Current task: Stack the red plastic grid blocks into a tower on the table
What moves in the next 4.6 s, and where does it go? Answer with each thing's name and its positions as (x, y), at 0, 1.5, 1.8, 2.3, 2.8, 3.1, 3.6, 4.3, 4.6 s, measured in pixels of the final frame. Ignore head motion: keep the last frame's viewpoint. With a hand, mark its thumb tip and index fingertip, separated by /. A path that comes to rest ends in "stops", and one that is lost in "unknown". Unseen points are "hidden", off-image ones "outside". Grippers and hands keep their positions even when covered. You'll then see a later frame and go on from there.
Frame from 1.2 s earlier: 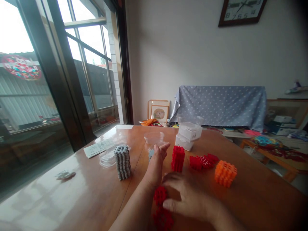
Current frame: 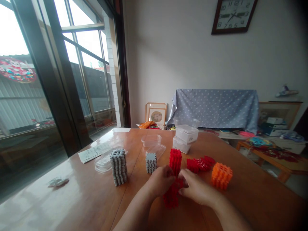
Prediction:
red plastic grid block: (177, 183) (180, 151) (178, 150) stops
red plastic grid block: (171, 201) (171, 201) (171, 201) (171, 201) (170, 197) (170, 196) (177, 194) (179, 168) (178, 171)
left hand: (174, 179)/(175, 179) (167, 159)/(166, 162) (166, 159)/(165, 161) (166, 158)/(165, 160) (164, 156)/(163, 160) (166, 157)/(164, 161) (167, 158)/(165, 162) (175, 165)/(173, 167) (176, 167)/(174, 166)
right hand: (183, 191)/(181, 183) (184, 156)/(185, 148) (180, 154)/(181, 146) (183, 153)/(184, 148) (167, 204)/(170, 193) (167, 203)/(169, 195) (178, 188)/(181, 197) (184, 162)/(182, 171) (181, 166)/(179, 165)

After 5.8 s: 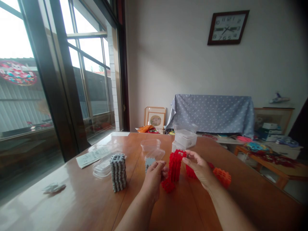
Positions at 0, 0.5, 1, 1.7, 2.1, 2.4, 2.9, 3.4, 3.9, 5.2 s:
red plastic grid block: (168, 185) (168, 185) (167, 186) (171, 196) (172, 200) (176, 174) (172, 171) (172, 170) (174, 166) (177, 154)
left hand: (165, 162)/(165, 165) (164, 162)/(163, 165) (165, 163)/(163, 166) (165, 163)/(163, 166) (167, 165)/(165, 168) (167, 162)/(165, 168) (168, 165)/(166, 163) (167, 164)/(165, 161) (172, 168)/(170, 170) (164, 159)/(169, 162)
right hand: (185, 158)/(186, 152) (187, 156)/(188, 153) (167, 194)/(171, 192) (168, 192)/(173, 188) (171, 198)/(172, 192) (174, 171)/(176, 174) (179, 172)/(176, 165) (176, 169)/(177, 168) (180, 167)/(180, 160) (187, 154)/(188, 147)

